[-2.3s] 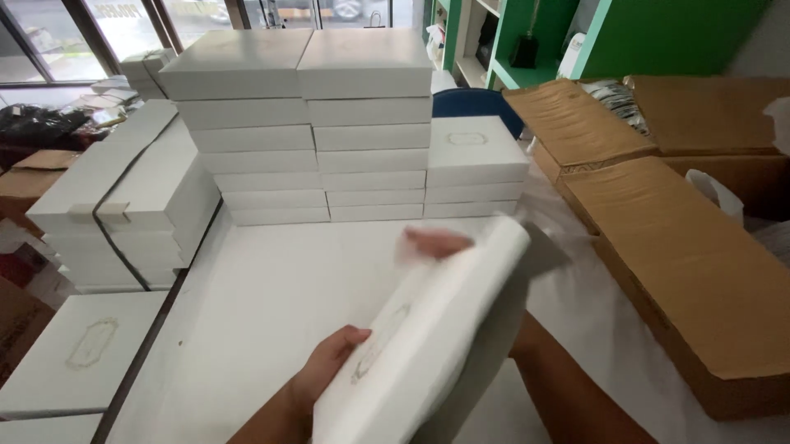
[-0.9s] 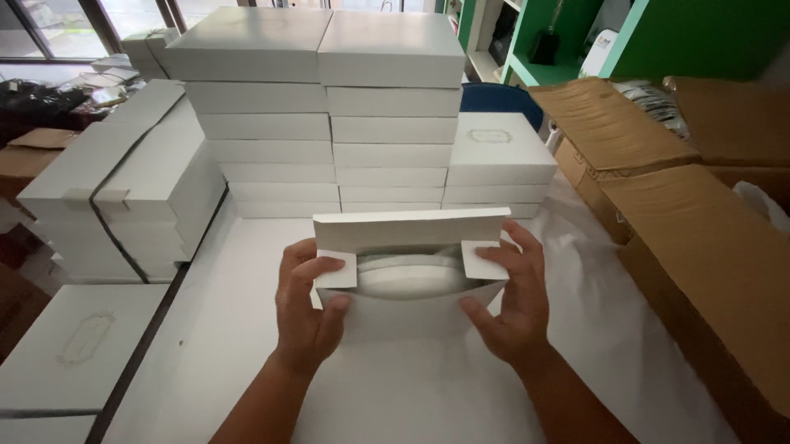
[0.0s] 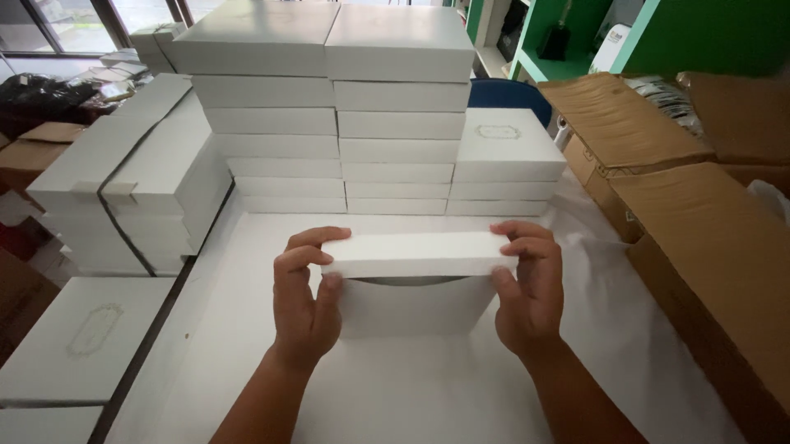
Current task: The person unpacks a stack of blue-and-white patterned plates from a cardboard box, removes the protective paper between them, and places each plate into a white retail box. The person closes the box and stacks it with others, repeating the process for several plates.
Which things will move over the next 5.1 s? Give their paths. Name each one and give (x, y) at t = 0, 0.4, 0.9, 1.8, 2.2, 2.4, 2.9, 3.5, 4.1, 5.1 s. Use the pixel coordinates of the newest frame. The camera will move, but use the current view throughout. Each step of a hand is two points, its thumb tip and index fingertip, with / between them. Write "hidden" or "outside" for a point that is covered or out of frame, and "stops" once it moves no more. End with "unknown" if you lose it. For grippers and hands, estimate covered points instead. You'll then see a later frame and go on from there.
white retail box with gold emblem: (417, 281) (418, 285) (414, 287) (414, 283) (413, 281) (412, 279) (410, 279) (411, 276) (396, 279) (409, 279)
left hand: (329, 275)/(325, 259) (332, 283)/(341, 269) (393, 314)/(377, 273) (374, 281)/(364, 268) (383, 280)/(380, 261) (379, 273)/(378, 259) (375, 268)/(376, 259) (369, 267)/(364, 265) (378, 280)/(372, 263) (344, 266)/(352, 268)
right hand: (502, 268)/(508, 257) (515, 269)/(511, 264) (460, 297)/(483, 271) (472, 276)/(491, 258) (488, 267)/(488, 257) (503, 260)/(490, 252) (495, 260)/(489, 251) (491, 263)/(489, 259) (418, 273)/(421, 259) (458, 276)/(466, 242)

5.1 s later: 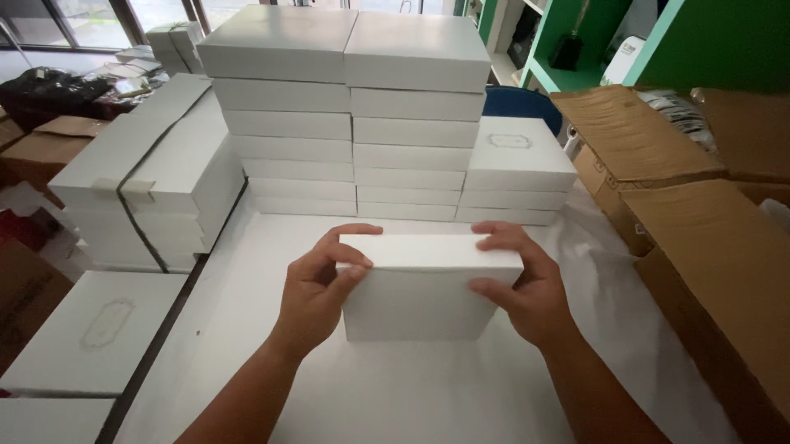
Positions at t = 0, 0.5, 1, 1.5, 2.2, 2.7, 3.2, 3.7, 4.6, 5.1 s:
white retail box with gold emblem: (423, 284) (425, 284) (430, 281) (428, 359) (430, 352) (500, 303) (579, 189) (570, 130) (530, 133) (530, 132)
left hand: (361, 269)/(368, 271) (356, 264)/(365, 269) (401, 316)/(374, 274) (321, 334)/(352, 326) (371, 397)/(387, 359) (425, 300)/(460, 295) (389, 261)/(405, 260) (395, 264)/(410, 271) (407, 271)/(417, 277) (408, 274)/(416, 278)
right hand: (471, 282)/(480, 249) (476, 280)/(484, 254) (445, 314)/(516, 262) (492, 360)/(473, 327) (504, 390)/(472, 367) (559, 372)/(575, 343) (651, 224)/(632, 230) (626, 161)/(613, 167) (572, 141)/(582, 159) (549, 161)/(574, 150)

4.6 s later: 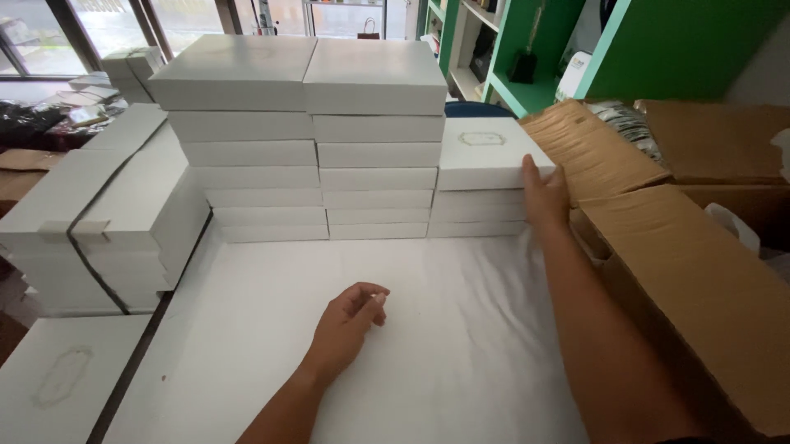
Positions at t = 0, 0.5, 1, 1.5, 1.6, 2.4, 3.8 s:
white retail box with gold emblem: outside outside outside outside outside outside (400, 337)
left hand: (379, 296)/(390, 301) (381, 299)/(389, 302) (385, 302)/(391, 297) (283, 269)/(289, 276) (175, 294)/(180, 299) outside (363, 320)/(331, 286)
right hand: (530, 155)/(541, 172) (510, 176)/(532, 164) (496, 204)/(532, 184) (370, 329)/(390, 324) (369, 328)/(386, 323) (371, 329)/(386, 330) (433, 288)/(441, 270)

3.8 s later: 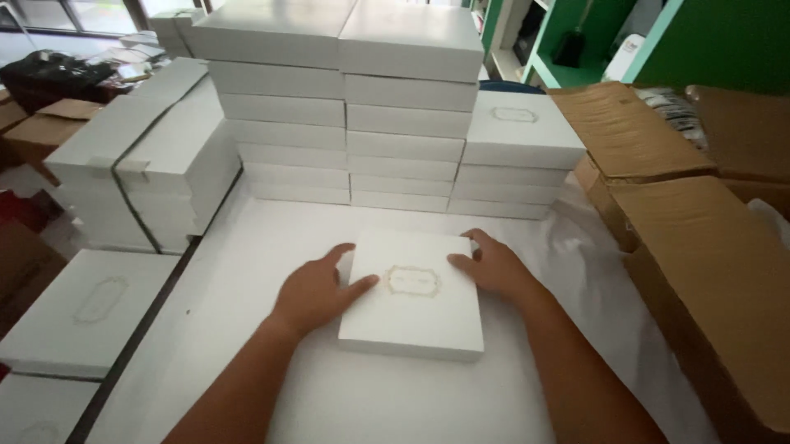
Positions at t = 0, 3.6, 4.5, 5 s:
white retail box with gold emblem: (412, 289) hidden (324, 249) (287, 252)
blue-and-white floral plate: hidden hidden outside (505, 177)
blue-and-white floral plate: hidden hidden outside (501, 203)
right hand: (449, 257)/(459, 242) outside outside (557, 249)/(601, 228)

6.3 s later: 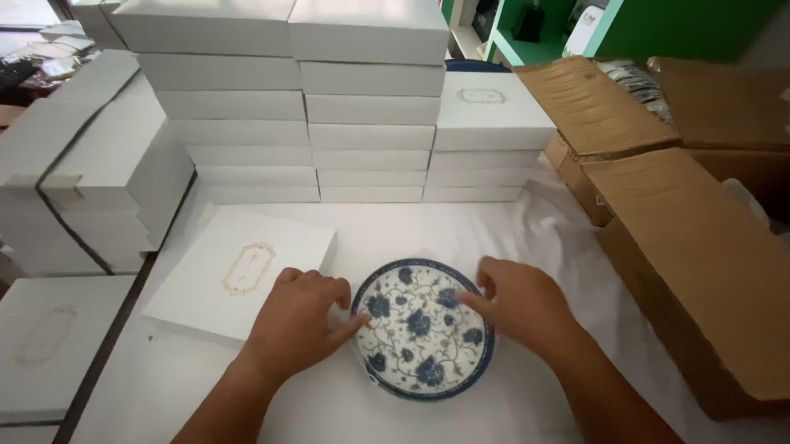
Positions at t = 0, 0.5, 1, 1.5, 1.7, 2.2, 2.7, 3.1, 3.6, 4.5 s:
blue-and-white floral plate: (422, 326) (429, 321) (430, 322) (428, 319) (437, 314) (507, 247) (508, 253) (520, 242) stops
translucent protective paper sheet: hidden hidden hidden hidden (367, 358) (415, 330) (415, 330) (418, 326) (401, 266) (417, 315)
left hand: (367, 320)/(341, 313) (362, 316)/(340, 320) (356, 322)/(353, 310) (344, 315)/(354, 315) (340, 318)/(345, 323) (338, 318)/(344, 325) (346, 298)/(342, 267) (361, 302)/(365, 302) (321, 278)/(340, 288) (370, 291)/(355, 272)
right hand: (459, 296)/(485, 297) (465, 281)/(487, 298) (463, 301)/(492, 308) (470, 289)/(490, 295) (484, 283)/(504, 298) (559, 254)/(554, 262) (553, 259)/(555, 267) (441, 279)/(440, 224) (473, 243)/(466, 247) (476, 379)/(467, 339)

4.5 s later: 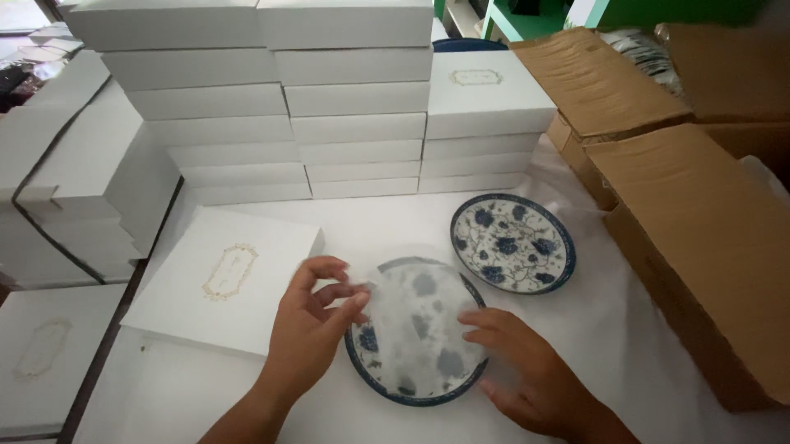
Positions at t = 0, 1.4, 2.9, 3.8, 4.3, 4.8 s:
left hand: (361, 293)/(346, 273) (352, 311)/(296, 225) (385, 407)/(395, 400) (358, 414)/(379, 396) outside/(384, 386) (333, 344)/(327, 325)
right hand: (477, 381)/(466, 339) (522, 391)/(491, 335) (481, 403)/(481, 337) (489, 397)/(487, 337) (523, 334)/(520, 311) (567, 254)/(579, 241)

